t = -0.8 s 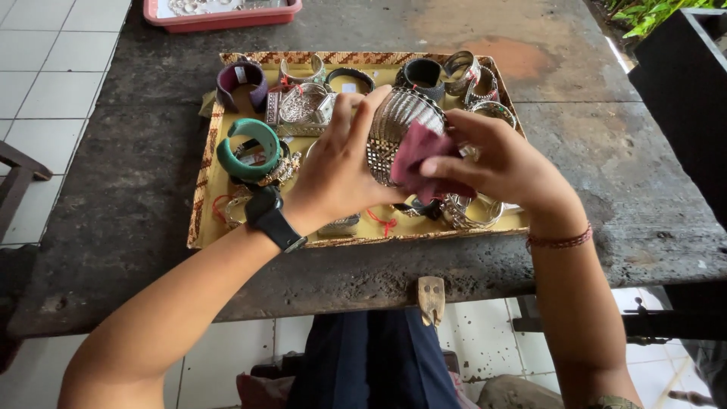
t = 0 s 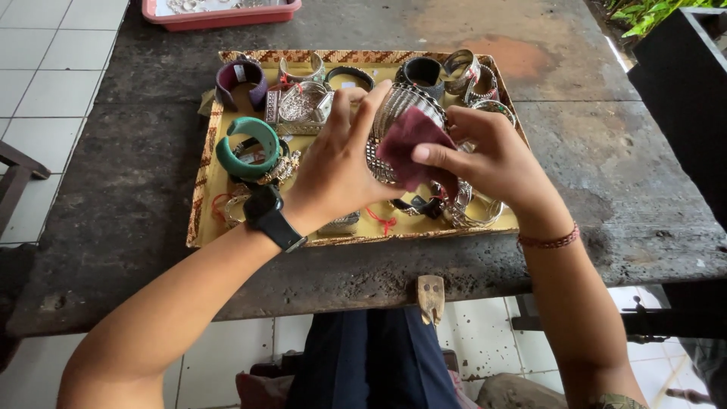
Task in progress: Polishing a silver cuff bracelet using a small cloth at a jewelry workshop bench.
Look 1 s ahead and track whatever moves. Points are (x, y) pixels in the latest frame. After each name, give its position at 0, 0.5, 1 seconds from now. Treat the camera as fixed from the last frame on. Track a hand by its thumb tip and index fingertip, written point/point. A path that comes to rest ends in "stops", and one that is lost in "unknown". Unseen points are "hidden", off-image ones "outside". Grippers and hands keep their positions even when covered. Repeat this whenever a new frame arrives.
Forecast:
maroon polishing cloth: (417, 149) (442, 139) (432, 140)
left hand: (415, 194)/(384, 85) (416, 178)/(373, 78) (417, 192)/(384, 90)
right hand: (417, 155)/(434, 157) (433, 134)/(433, 148) (433, 121)/(433, 148)

